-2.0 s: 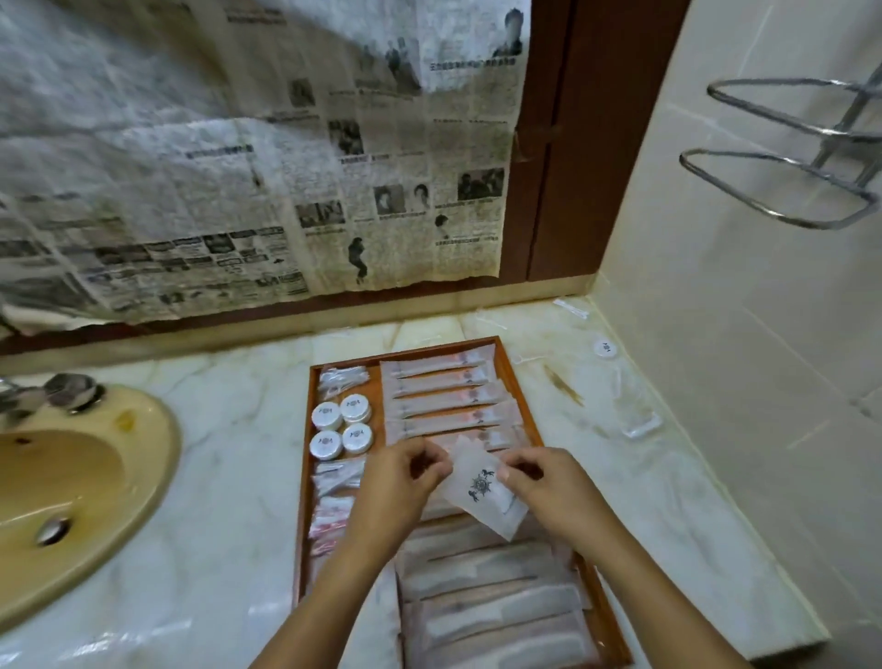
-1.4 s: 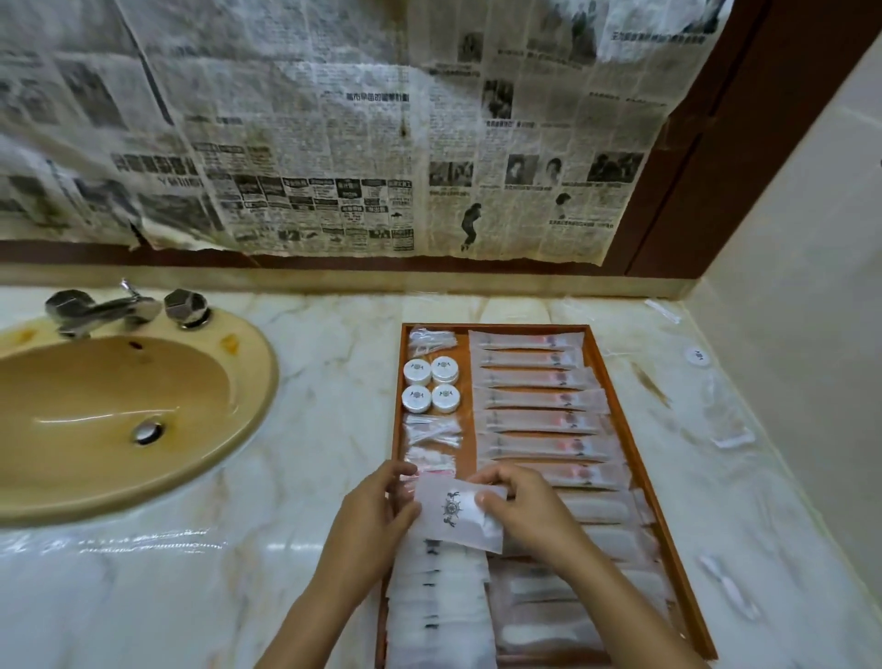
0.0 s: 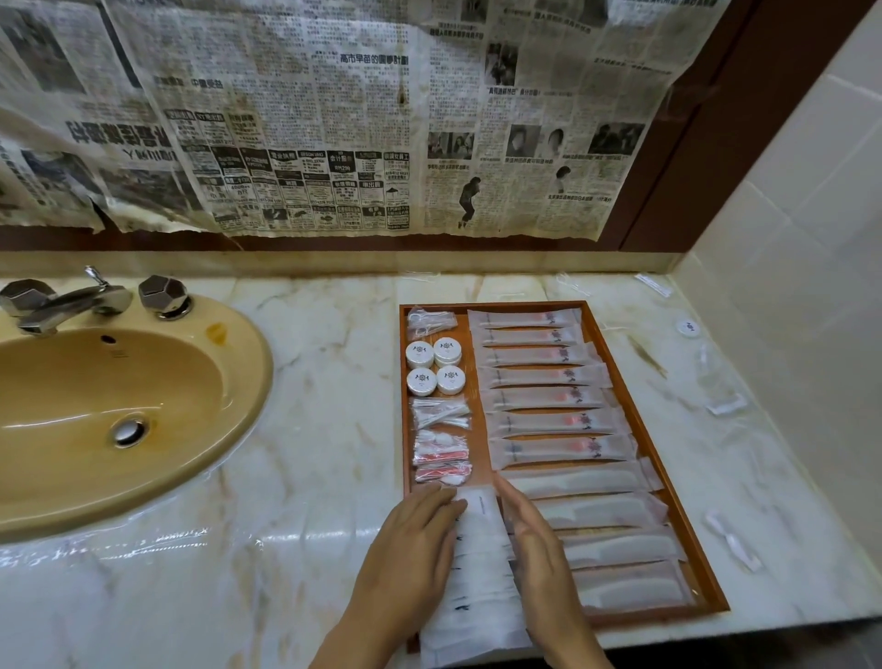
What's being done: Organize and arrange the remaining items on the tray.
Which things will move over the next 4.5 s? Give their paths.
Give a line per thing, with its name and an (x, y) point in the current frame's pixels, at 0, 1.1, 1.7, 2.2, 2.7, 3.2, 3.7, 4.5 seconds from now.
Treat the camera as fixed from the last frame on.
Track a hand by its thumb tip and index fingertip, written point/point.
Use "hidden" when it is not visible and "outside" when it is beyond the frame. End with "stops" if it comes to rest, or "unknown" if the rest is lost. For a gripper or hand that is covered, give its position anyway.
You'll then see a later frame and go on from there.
small red and white packet: (733, 542) (733, 542) (733, 542) (746, 543) (726, 425) (699, 413) (674, 401) (472, 412)
small red and white packet: (726, 406) (726, 406) (726, 406) (726, 406) (721, 411) (710, 416) (731, 377) (523, 416)
left hand: (451, 528)/(464, 503) (568, 477)/(584, 470) (747, 527)/(764, 517) (741, 520)/(744, 523) (722, 422)/(723, 413) (688, 409)/(698, 411) (659, 397)/(672, 399) (456, 410)/(468, 406)
right hand: (513, 518)/(494, 480) (649, 489)/(640, 463) (843, 555)/(838, 529) (819, 483)/(818, 463) (747, 414)/(737, 393) (727, 412)/(720, 408) (728, 362)/(722, 362) (544, 393)/(544, 391)

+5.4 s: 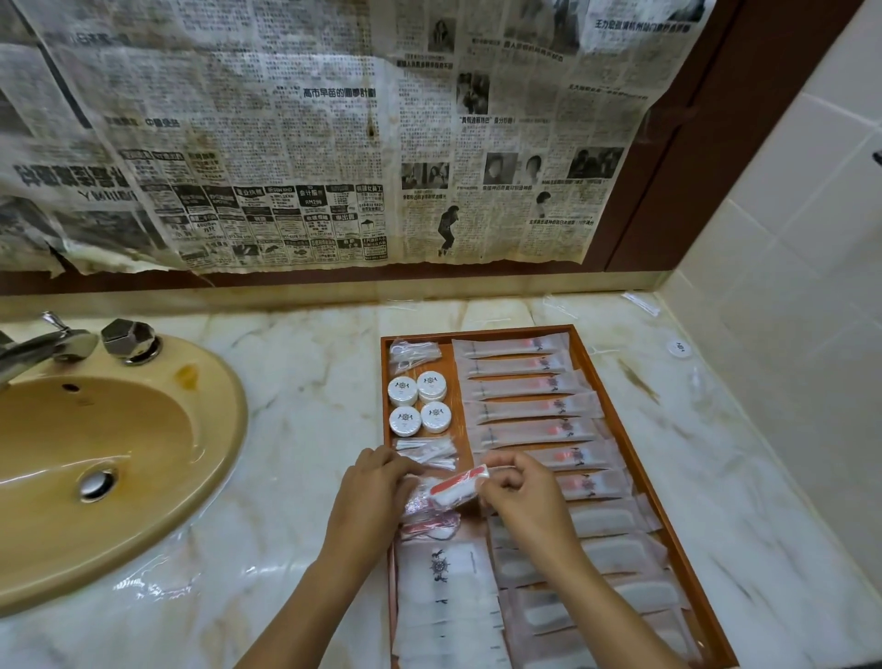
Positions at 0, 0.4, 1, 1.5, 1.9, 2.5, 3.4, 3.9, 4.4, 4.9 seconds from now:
small red and white packet: (458, 488) (435, 496) (438, 502) hidden hidden hidden hidden hidden (428, 509) (428, 509)
round white wrapped soap: (679, 348) (679, 348) (679, 348) (679, 348) (679, 348) (679, 347) (646, 353) (493, 386) (428, 414) (435, 412)
small cotton swab packet: (696, 385) (696, 385) (696, 385) (696, 385) (696, 385) (695, 377) (678, 345) (544, 350) (480, 385) (492, 384)
left hand: (412, 474)/(423, 466) (421, 494)/(427, 474) (432, 505)/(439, 480) (549, 409)/(558, 407) (649, 369)/(657, 364) (680, 347)/(679, 326) (668, 351)/(647, 333) (516, 384)/(490, 370) (450, 411)/(422, 398) (455, 404)/(423, 388)
right hand: (482, 484)/(482, 466) (445, 514)/(453, 504) (462, 504)/(459, 490) (624, 441)/(616, 428) (709, 408)/(710, 400) (695, 381)/(707, 364) (681, 348)/(685, 340) (548, 357)/(549, 354) (485, 398)/(483, 387) (495, 396)/(496, 388)

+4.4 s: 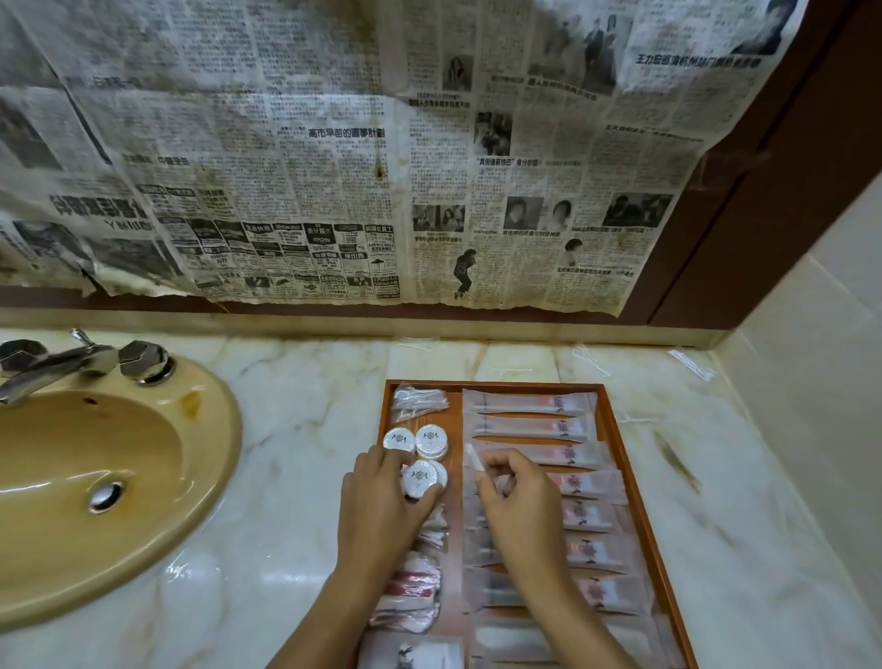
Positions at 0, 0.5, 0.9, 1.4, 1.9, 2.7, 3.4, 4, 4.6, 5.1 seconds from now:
small cotton swab packet: (475, 458) (488, 460) (484, 462) (398, 514) (385, 521) (396, 526) hidden hidden hidden hidden
small cotton swab packet: (692, 364) (692, 364) (692, 364) (692, 364) (692, 364) (692, 364) (692, 364) (692, 364) (703, 373) (703, 379)
left hand: (440, 481)/(413, 461) (449, 471)/(419, 446) (446, 475)/(418, 449) (349, 509)/(364, 490) (347, 512)/(366, 496) (359, 498)/(362, 479) (610, 434)/(629, 426) (687, 367)/(695, 356) (687, 361)/(701, 359) (687, 365)/(693, 368)
right hand: (479, 473)/(478, 461) (491, 473)/(492, 465) (489, 477)/(491, 467) (407, 524)/(403, 514) (394, 538)/(386, 529) (457, 528)/(444, 517) (689, 475)/(701, 450) (670, 466)/(692, 438) (670, 468)/(696, 437) (672, 467)/(700, 438)

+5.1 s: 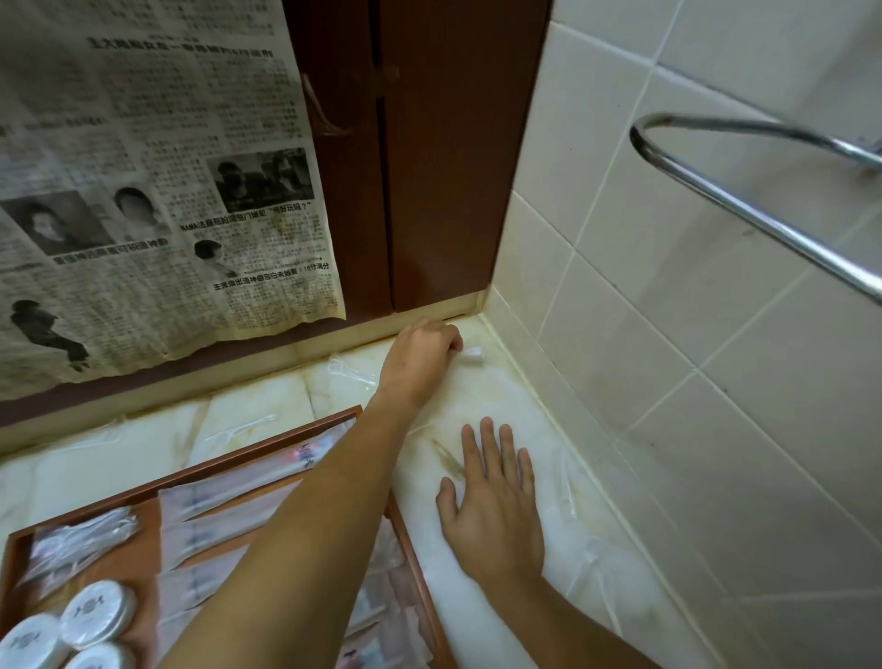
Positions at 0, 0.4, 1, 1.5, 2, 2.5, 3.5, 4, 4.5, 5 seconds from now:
small cotton swab packet: (469, 355) (410, 410) outside outside outside outside outside hidden hidden hidden
bunch of clear-wrapped floss picks: hidden hidden hidden hidden hidden hidden hidden hidden outside (633, 612)
left hand: (448, 345)/(456, 346) (394, 419)/(400, 416) outside outside outside outside outside (545, 656)/(557, 633) (582, 586)/(568, 558) (564, 575)/(571, 588)
right hand: (449, 481)/(475, 428) (455, 481)/(458, 443) outside outside outside outside outside outside outside (676, 645)/(660, 595)

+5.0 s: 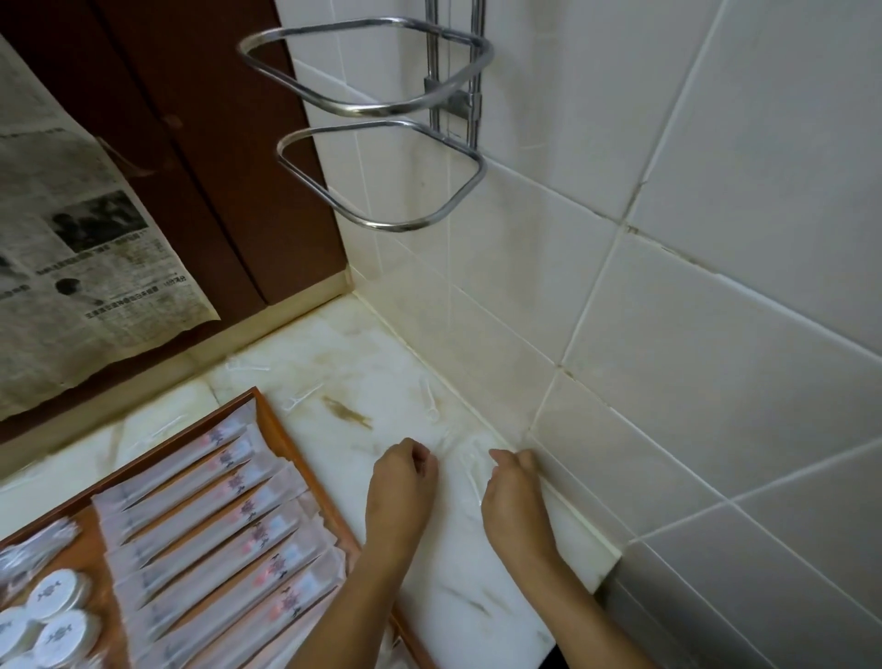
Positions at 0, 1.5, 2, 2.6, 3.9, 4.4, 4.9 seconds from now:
bunch of clear-wrapped floss picks: (433, 448) (309, 383) (186, 429) (136, 431) (138, 402) (55, 439) outside
bunch of clear-wrapped floss picks: (478, 466) (362, 361) (294, 392) (251, 350) (241, 354) (192, 373) (119, 437)
left hand: (423, 456)/(430, 463) (313, 383)/(324, 392) (196, 439)/(216, 442) (164, 431)/(166, 440) (154, 416)/(149, 424) (73, 442)/(97, 451) outside
right hand: (501, 474)/(494, 449) (363, 366)/(363, 381) (297, 393)/(295, 378) (256, 348)/(264, 345) (242, 357)/(248, 360) (188, 380)/(187, 380) (130, 437)/(133, 434)

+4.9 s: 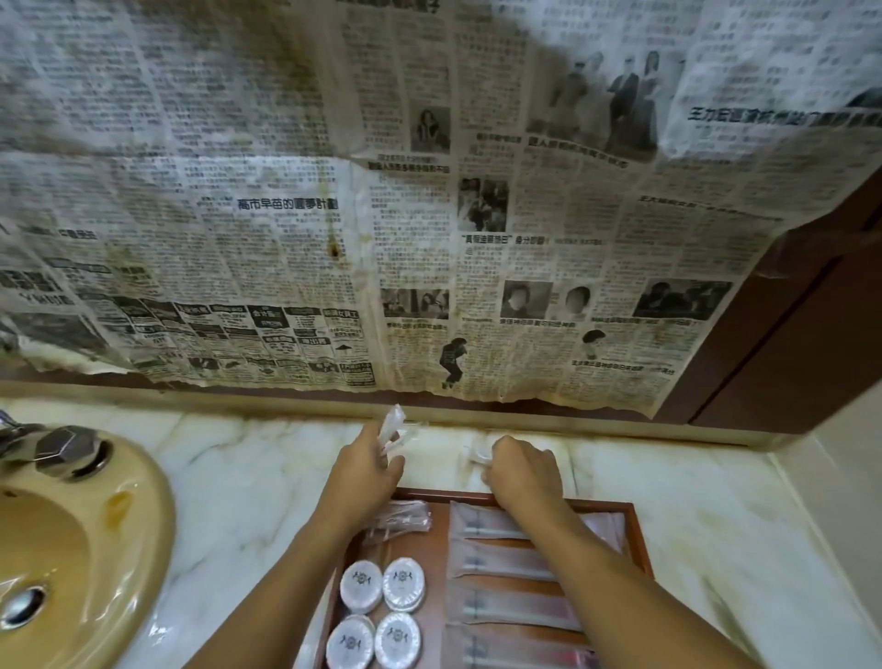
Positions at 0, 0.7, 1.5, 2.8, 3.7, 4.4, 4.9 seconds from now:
bunch of clear-wrapped floss picks: (394, 432) (399, 421) (318, 510) stops
bunch of clear-wrapped floss picks: (482, 451) (479, 452) (470, 441) (392, 479) (402, 535) (387, 481) (384, 483)
left hand: (397, 453)/(391, 435) (394, 426)/(392, 422) (322, 515)/(321, 523) stops
right hand: (499, 466)/(499, 461) (490, 466)/(498, 452) (460, 448)/(473, 445) (386, 485)/(394, 502) (397, 536)/(375, 523) (383, 474)/(382, 496) (392, 477)/(396, 497)

